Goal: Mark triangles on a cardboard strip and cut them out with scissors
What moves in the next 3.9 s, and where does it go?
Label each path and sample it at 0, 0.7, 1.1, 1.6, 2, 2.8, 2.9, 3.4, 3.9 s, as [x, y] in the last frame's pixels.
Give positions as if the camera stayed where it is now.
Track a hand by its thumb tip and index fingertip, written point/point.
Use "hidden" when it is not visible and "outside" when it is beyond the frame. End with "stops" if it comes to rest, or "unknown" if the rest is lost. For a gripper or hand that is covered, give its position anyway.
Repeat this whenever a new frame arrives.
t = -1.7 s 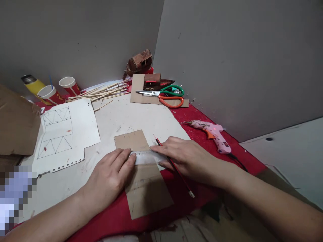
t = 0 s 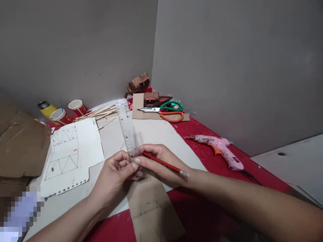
clear plastic ruler: [128, 131] [127, 157] [131, 159] [132, 160] [132, 160] [131, 162] stops
red and black pencil: [163, 163] [176, 138] [190, 126] [189, 128] [188, 131] [188, 142] [188, 141] [187, 145] [176, 168]
left hand: [140, 162]/[131, 167] [123, 158]/[125, 156] [128, 159]/[130, 157] [130, 160]/[129, 158] [130, 161]/[129, 158] [130, 162]/[129, 160] stops
right hand: [135, 160]/[135, 160] [150, 134]/[145, 134] [162, 124]/[156, 127] [162, 126]/[156, 129] [159, 129]/[155, 131] [156, 139]/[155, 138] [156, 139]/[156, 138] [154, 147]/[155, 146] [146, 168]/[148, 172]

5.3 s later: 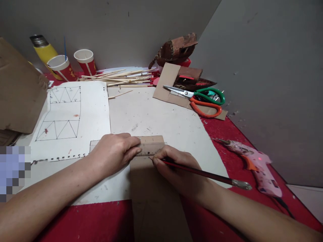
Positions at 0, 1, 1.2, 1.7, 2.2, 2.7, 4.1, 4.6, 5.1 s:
red and black pencil: [199, 172] [198, 170] [204, 165] [253, 164] [257, 162] [225, 163] [210, 171] stops
right hand: [157, 159]/[159, 167] [157, 159]/[159, 167] [160, 157]/[163, 164] [184, 149]/[189, 151] [190, 145]/[195, 148] [179, 157]/[183, 162] [167, 159]/[169, 166] stops

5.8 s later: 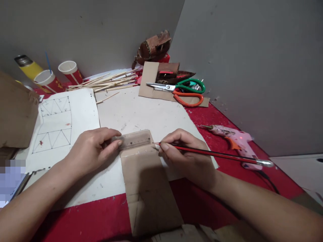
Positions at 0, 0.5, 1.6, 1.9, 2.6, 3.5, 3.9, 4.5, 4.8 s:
clear plastic ruler: [121, 141] [107, 151] [107, 153] [108, 154] [108, 154] [108, 156] [104, 148] [104, 148] [101, 148]
red and black pencil: [211, 153] [207, 156] [203, 160] [202, 160] [174, 160] [168, 165] [168, 164] [169, 163] [191, 158]
left hand: [120, 141]/[120, 139] [103, 155]/[104, 150] [105, 155]/[105, 151] [106, 155]/[106, 152] [105, 155]/[106, 153] [105, 156]/[104, 156] [100, 151]/[100, 151] [101, 150]/[100, 149] [97, 151]/[97, 148]
right hand: [160, 145]/[164, 149] [159, 148]/[159, 152] [155, 152]/[154, 154] [155, 150]/[154, 151] [138, 157]/[140, 161] [138, 156]/[137, 162] [138, 156]/[137, 162] [138, 157]/[137, 163] [150, 134]/[144, 135]

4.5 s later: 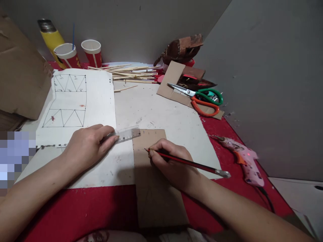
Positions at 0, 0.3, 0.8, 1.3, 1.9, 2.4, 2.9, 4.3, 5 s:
clear plastic ruler: [117, 136] [116, 135] [146, 142] [136, 121] [145, 119] [140, 130] [136, 122] [134, 137] [134, 136]
red and black pencil: [187, 162] [222, 160] [230, 150] [223, 132] [170, 216] [212, 187] [197, 186] [183, 150] [182, 149]
rectangular cardboard strip: [156, 177] [156, 177] [156, 177] [156, 177] [147, 168] [161, 160] [156, 160] [171, 156] [175, 155]
left hand: [115, 137]/[112, 137] [113, 137]/[111, 134] [140, 151]/[137, 134] [141, 130]/[133, 119] [148, 124]/[140, 120] [138, 137]/[127, 138] [134, 126]/[129, 116] [132, 135]/[133, 134] [133, 135]/[134, 134]
right hand: [152, 151]/[151, 157] [179, 130]/[169, 130] [184, 131]/[180, 136] [197, 113]/[192, 111] [152, 223]/[152, 178] [206, 180]/[200, 156] [190, 188]/[180, 156] [170, 139]/[178, 145] [169, 138]/[178, 144]

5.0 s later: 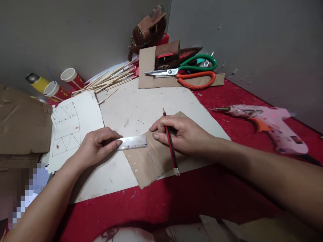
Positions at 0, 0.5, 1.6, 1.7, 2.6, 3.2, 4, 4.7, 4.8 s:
clear plastic ruler: [122, 143] [119, 148] [120, 155] [120, 155] stops
red and black pencil: [170, 142] [170, 142] [171, 147] [172, 148] [175, 152] stops
left hand: [120, 142]/[123, 140] [113, 151]/[119, 144] [146, 196]/[144, 161] [147, 198]/[144, 162] [143, 200]/[142, 161] [143, 195]/[140, 161] stops
right hand: [155, 135]/[164, 137] [155, 135]/[160, 138] [159, 137]/[163, 141] [160, 137]/[163, 142] [165, 138]/[167, 147] stops

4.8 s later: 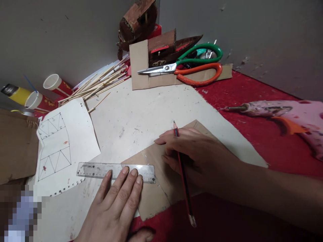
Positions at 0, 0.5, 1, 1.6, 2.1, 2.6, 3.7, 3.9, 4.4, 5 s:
red and black pencil: [183, 173] [183, 172] [183, 173] [183, 173] [184, 173] [184, 173] [199, 173] [236, 168] [151, 151] [146, 151]
left hand: [147, 224]/[141, 180] [148, 227]/[141, 181] [147, 227]/[141, 181] [146, 224]/[142, 181] [148, 222]/[143, 182] [149, 222]/[144, 181] [148, 224]/[143, 182] [146, 225]/[144, 183] [149, 232]/[143, 183] [150, 229]/[143, 183]
right hand: [170, 154]/[173, 164] [169, 154]/[173, 164] [168, 153]/[172, 163] [168, 153]/[171, 163] [168, 153]/[173, 165] [168, 153]/[174, 164] [168, 153]/[168, 159] [179, 148]/[156, 151] [125, 165]/[127, 169] [124, 165]/[125, 169]

